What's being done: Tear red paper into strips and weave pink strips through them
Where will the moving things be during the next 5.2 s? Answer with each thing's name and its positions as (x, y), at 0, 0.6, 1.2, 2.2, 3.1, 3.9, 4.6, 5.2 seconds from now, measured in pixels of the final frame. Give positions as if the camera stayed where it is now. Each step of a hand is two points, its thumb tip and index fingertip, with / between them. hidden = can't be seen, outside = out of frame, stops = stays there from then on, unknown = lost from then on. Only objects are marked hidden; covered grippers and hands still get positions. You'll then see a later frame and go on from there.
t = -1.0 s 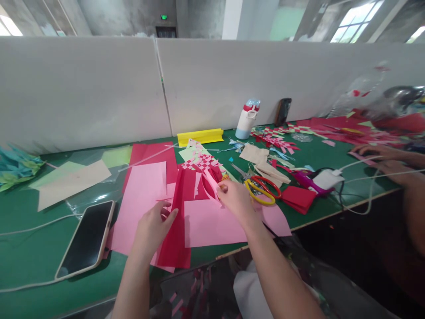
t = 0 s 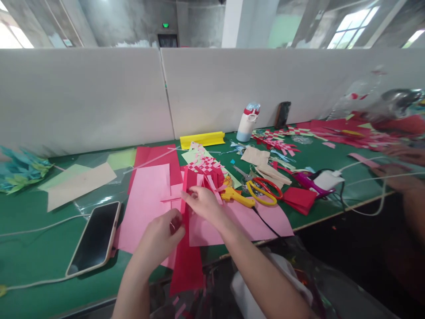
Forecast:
long creased red paper sheet: (187, 230) (179, 260) (191, 276) (188, 273) (184, 280) (186, 253) hidden hidden
left hand: (180, 226)/(182, 227) (154, 199)/(153, 187) (157, 199)/(157, 206) (163, 202)/(162, 210) (177, 213)/(177, 219) (169, 203)/(165, 190) (137, 223)/(130, 218) (199, 299)/outside
right hand: (181, 193)/(185, 194) (177, 216)/(175, 217) (189, 212)/(184, 228) (183, 217)/(188, 228) (181, 217)/(180, 211) (190, 198)/(192, 196) (221, 157)/(216, 183) (183, 208)/(191, 210)

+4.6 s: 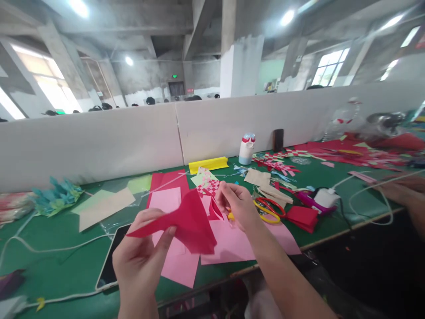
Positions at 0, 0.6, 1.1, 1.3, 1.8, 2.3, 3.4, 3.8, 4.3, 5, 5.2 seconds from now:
long creased red paper sheet: (188, 222) (217, 262) (203, 246) (200, 261) (199, 270) (207, 261) (209, 260) (208, 261) stops
left hand: (171, 225)/(168, 220) (212, 283)/(245, 290) (178, 203)/(178, 187) (175, 203)/(175, 198) (180, 212)/(182, 219) (188, 212)/(188, 216) (193, 210)/(189, 214) (194, 212)/(189, 216) (191, 212)/(188, 215) (191, 213)/(188, 216) (193, 216)/(190, 217)
right hand: (221, 181)/(220, 200) (196, 221)/(203, 224) (201, 222)/(207, 226) (201, 242)/(209, 246) (186, 218)/(190, 217) (190, 212)/(189, 208) (192, 213)/(193, 210) (191, 216)/(193, 211) (192, 218)/(193, 211) (192, 218)/(194, 214) (192, 217)/(193, 215)

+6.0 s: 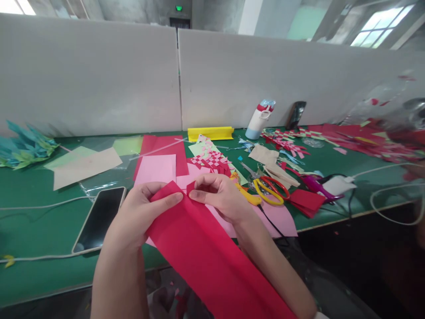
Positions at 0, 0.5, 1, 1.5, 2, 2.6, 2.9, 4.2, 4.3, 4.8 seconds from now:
long creased red paper sheet: (207, 255) (200, 234) (198, 235) (187, 227) (193, 229) (194, 229) (194, 229) (192, 220) stops
left hand: (187, 192)/(181, 192) (174, 178)/(152, 159) (189, 181)/(181, 168) (193, 179)/(185, 178) (196, 178)/(189, 176) (193, 176)/(187, 173) (190, 176)/(184, 174) (193, 179)/(183, 174) (194, 179)/(183, 174) (191, 178)/(181, 176)
right hand: (189, 195)/(192, 192) (195, 179)/(196, 175) (198, 174)/(202, 171) (192, 182)/(195, 180) (194, 183)/(197, 179) (193, 185)/(198, 181) (191, 190)/(195, 184) (194, 184)/(198, 182) (194, 185)/(198, 182) (193, 187)/(195, 183)

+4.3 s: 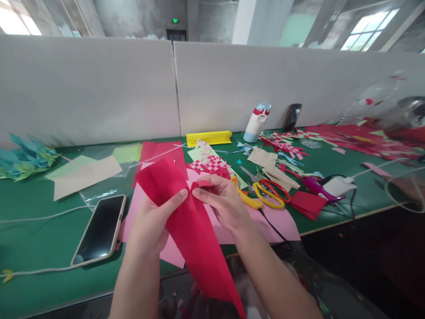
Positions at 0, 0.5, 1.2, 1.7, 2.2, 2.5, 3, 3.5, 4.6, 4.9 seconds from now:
long creased red paper sheet: (191, 229) (191, 228) (192, 229) (191, 225) (189, 222) (190, 230) (189, 229) (183, 226) (176, 212) (178, 215)
left hand: (192, 187)/(181, 182) (189, 186)/(180, 183) (185, 184)/(175, 181) (191, 191)/(180, 180) (192, 190)/(179, 179) (190, 189)/(179, 179) (187, 188)/(176, 178) (184, 189)/(170, 173) (188, 191)/(179, 183) (188, 189)/(179, 183)

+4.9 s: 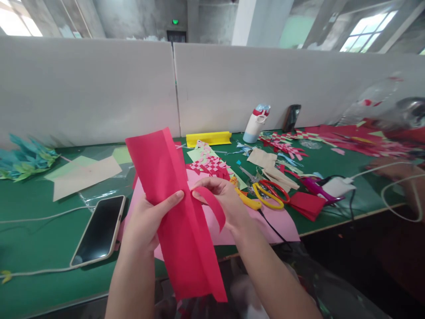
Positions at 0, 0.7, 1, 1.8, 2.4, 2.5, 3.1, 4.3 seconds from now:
long creased red paper sheet: (177, 215) (175, 213) (174, 211) (172, 211) (170, 209) (173, 209) (170, 199) (166, 196)
left hand: (187, 189)/(178, 184) (185, 187)/(174, 181) (185, 187)/(171, 177) (182, 187)/(167, 177) (176, 186)/(168, 181) (179, 187)/(172, 183) (188, 191)/(177, 185) (185, 189)/(166, 176)
right hand: (193, 194)/(195, 189) (192, 196)/(194, 191) (191, 200)/(193, 193) (191, 203)/(192, 196) (190, 204)/(191, 198) (192, 199)/(193, 194) (193, 197)/(195, 190) (193, 200)/(194, 196)

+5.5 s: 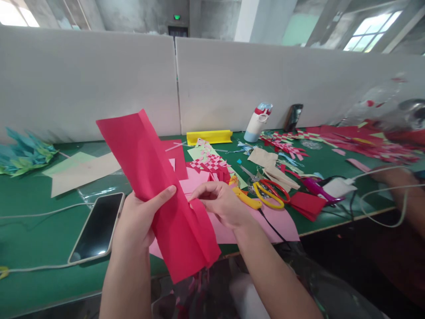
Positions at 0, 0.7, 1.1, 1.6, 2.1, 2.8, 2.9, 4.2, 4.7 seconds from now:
long creased red paper sheet: (160, 192) (170, 172) (169, 175) (169, 177) (163, 173) (158, 171) (158, 172) (149, 168) (162, 178)
left hand: (179, 184)/(167, 180) (180, 185)/(175, 183) (191, 195)/(181, 184) (189, 188)/(179, 182) (191, 187)/(177, 183) (187, 184)/(167, 173) (186, 184)/(167, 173) (187, 189)/(172, 180) (190, 187)/(175, 179)
right hand: (192, 204)/(191, 199) (196, 193)/(196, 186) (194, 195)/(194, 187) (196, 195)/(198, 189) (196, 198)/(198, 192) (196, 203)/(197, 196) (198, 203)/(197, 196) (212, 175)/(204, 172) (209, 184)/(208, 179)

